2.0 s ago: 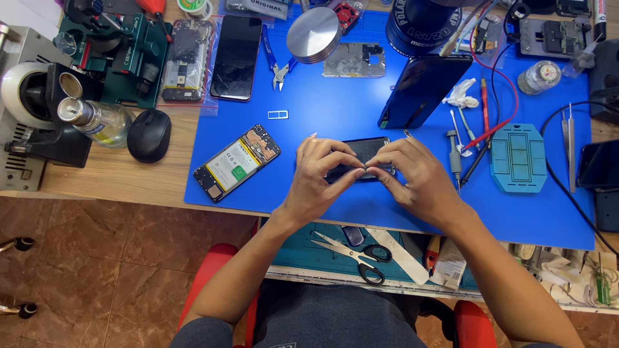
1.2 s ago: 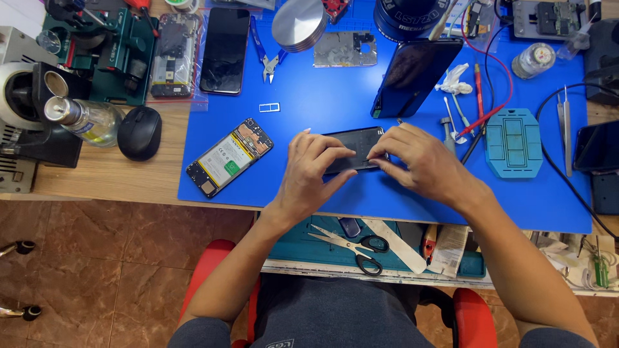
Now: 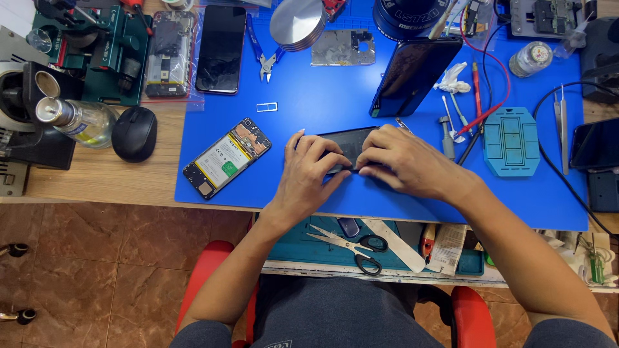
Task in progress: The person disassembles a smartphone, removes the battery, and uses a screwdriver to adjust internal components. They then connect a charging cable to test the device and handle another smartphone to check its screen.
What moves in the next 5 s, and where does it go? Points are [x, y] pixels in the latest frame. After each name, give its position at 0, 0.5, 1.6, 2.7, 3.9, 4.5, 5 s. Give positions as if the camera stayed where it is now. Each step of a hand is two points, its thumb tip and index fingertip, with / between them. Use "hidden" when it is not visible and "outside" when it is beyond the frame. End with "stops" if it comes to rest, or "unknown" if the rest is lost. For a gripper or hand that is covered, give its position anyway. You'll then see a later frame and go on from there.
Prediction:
black phone back cover: [342, 150] [345, 150] [323, 76] stops
opened smartphone with exposed battery: [227, 159] [227, 159] [227, 159] [259, 137] [305, 122] [309, 155] [343, 156]
gray precision screwdriver: [448, 143] [448, 143] [448, 143] [448, 143] [448, 143] [448, 143] [472, 138]
left hand: [348, 170]/[347, 165] [349, 171]/[346, 162] [338, 90]/[300, 60] [258, 122]/[258, 117] [320, 138]/[288, 90] [300, 152]/[305, 125] [344, 156]/[357, 134]
right hand: [361, 171]/[368, 168] [365, 168]/[369, 166] [377, 164]/[373, 152] [353, 165]/[343, 149] [345, 142]/[341, 120] [437, 151]/[429, 146] [465, 139]/[473, 117]

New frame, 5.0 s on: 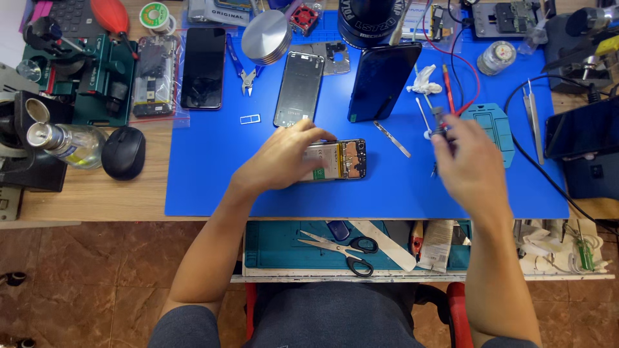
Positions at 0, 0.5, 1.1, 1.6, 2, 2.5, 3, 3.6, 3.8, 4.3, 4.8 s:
gray precision screwdriver: [441, 135] [415, 136] [381, 136] [369, 133] [365, 135] hidden hidden hidden hidden hidden hidden
left hand: [324, 161]/[335, 140] [328, 187]/[327, 147] [329, 185]/[325, 156] [328, 183]/[326, 159] [327, 183]/[325, 158] [328, 185]/[325, 157] [329, 186]/[327, 157] [329, 160]/[331, 146] [332, 159]/[331, 154] [333, 159]/[332, 148] [314, 130]/[309, 129]
right hand: [437, 137]/[443, 116] [386, 136]/[396, 130] [362, 143]/[373, 130] [357, 137]/[362, 129] [358, 138]/[361, 129] [347, 139]/[361, 136] [360, 149]/[361, 137] [352, 134]/[363, 134] [347, 138]/[363, 132] [354, 146]/[364, 136] [366, 146]/[369, 134]

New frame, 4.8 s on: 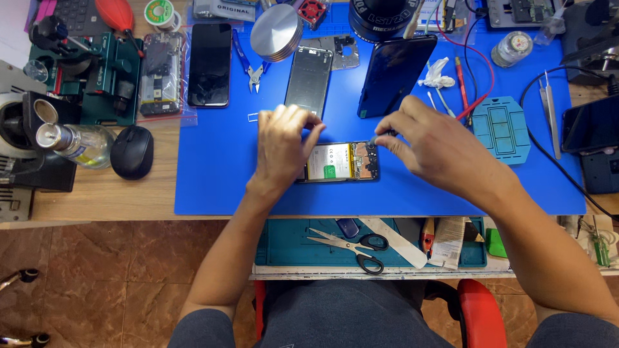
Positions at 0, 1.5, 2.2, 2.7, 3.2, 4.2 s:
gray precision screwdriver: hidden [393, 136] [406, 139] [404, 148] [400, 153] [406, 147]
left hand: [324, 126]/[319, 125] [336, 165]/[334, 160] [346, 182]/[341, 142] [351, 148]/[348, 152] stops
right hand: [378, 143]/[381, 130] [379, 138]/[384, 131] [407, 141]/[409, 135] [397, 151]/[400, 144] [391, 154]/[392, 147] [401, 143]/[402, 146]

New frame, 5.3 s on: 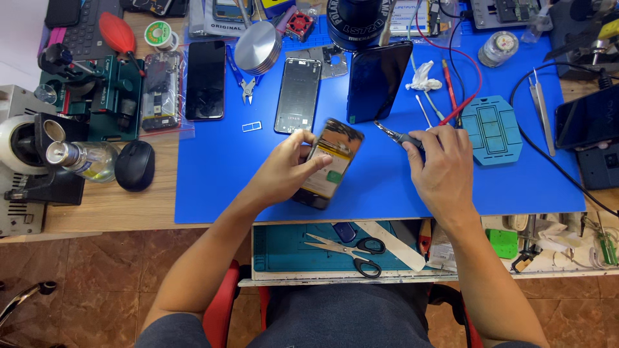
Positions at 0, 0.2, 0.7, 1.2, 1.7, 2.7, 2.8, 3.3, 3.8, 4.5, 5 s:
opened smartphone with exposed battery: [328, 164] [335, 167] [342, 168] [347, 173] [347, 170] [345, 168] [345, 169] [346, 178] stops
gray precision screwdriver: [406, 140] [409, 136] [411, 125] stops
thin flat metal pry tool: [393, 136] [393, 136] [385, 146] [397, 154] [369, 155] [365, 157] [366, 157] [339, 166] [337, 165] [335, 162] [358, 154]
left hand: [333, 161]/[324, 150] [330, 161]/[327, 140] [329, 164]/[329, 142] [329, 162]/[335, 144] [335, 163]/[338, 140] [334, 163]/[335, 140] [334, 162]/[335, 138] [334, 164]/[335, 138] [335, 164]/[335, 137] [332, 162]/[334, 135] [325, 164]/[335, 145]
right hand: [406, 142]/[414, 136] [408, 140]/[416, 133] [392, 149]/[395, 147] [379, 158]/[392, 153] [351, 153]/[356, 148] [347, 155]/[351, 149] [347, 155]/[352, 149] [351, 179]/[335, 172] [349, 181]/[332, 171] [351, 184]/[332, 170] [365, 164]/[358, 153]

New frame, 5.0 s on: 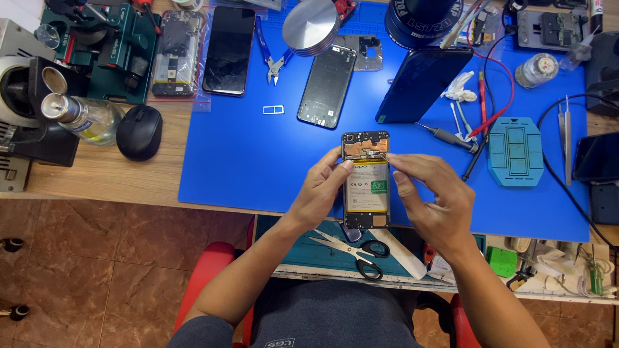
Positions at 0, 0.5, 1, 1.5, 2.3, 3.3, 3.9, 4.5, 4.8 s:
opened smartphone with exposed battery: [367, 180] [363, 184] [364, 178] [364, 173] [365, 172] [343, 174] stops
thin flat metal pry tool: [389, 158] [394, 173] [386, 171] [384, 169] [389, 159] [394, 170] [388, 171] [385, 171] [390, 168]
left hand: [349, 162]/[359, 143] [347, 159]/[362, 150] [349, 159]/[360, 147] [349, 159]/[359, 148] [352, 159]/[359, 140] [357, 199]/[367, 152] [350, 196]/[352, 159] [352, 197]/[348, 164] [352, 196]/[351, 166]
right hand: [398, 170]/[392, 158] [385, 169]/[385, 163] [376, 168]/[375, 161] [373, 165]/[372, 158] [378, 157]/[376, 149] [394, 167]/[384, 162] [385, 169]/[381, 165] [384, 171]/[380, 167] [388, 168]/[384, 163]

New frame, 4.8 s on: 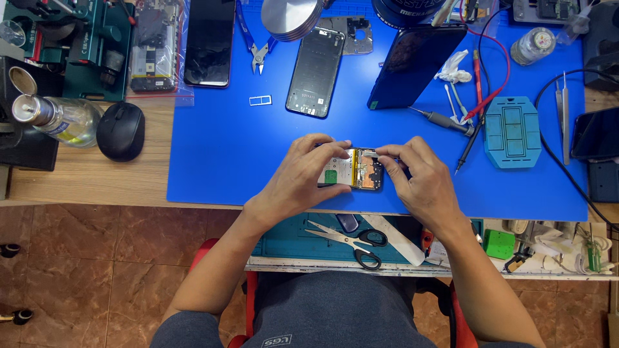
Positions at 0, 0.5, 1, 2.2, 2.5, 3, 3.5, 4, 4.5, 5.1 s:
opened smartphone with exposed battery: [336, 167] [335, 167] [334, 166] [336, 167] [335, 168] [336, 168] [337, 169] [335, 146] [342, 139] [349, 142]
thin flat metal pry tool: [385, 158] [385, 157] [384, 157] [369, 166] [371, 169] [384, 165] [400, 161] [402, 154] [365, 148] [361, 150]
left hand: [347, 188]/[345, 157] [346, 187]/[344, 158] [347, 188]/[345, 159] [347, 187]/[345, 159] [348, 188]/[345, 160] [348, 188]/[344, 161] [350, 189]/[348, 142] [334, 133]/[328, 121] [327, 126]/[326, 122] [328, 143]/[325, 121]
right hand: [383, 158]/[379, 152] [379, 155]/[376, 151] [380, 154]/[377, 151] [379, 172]/[374, 166] [381, 169]/[374, 164] [386, 179]/[373, 160] [400, 158]/[389, 153] [407, 153]/[398, 151] [370, 152]/[362, 148] [360, 150]/[355, 141]

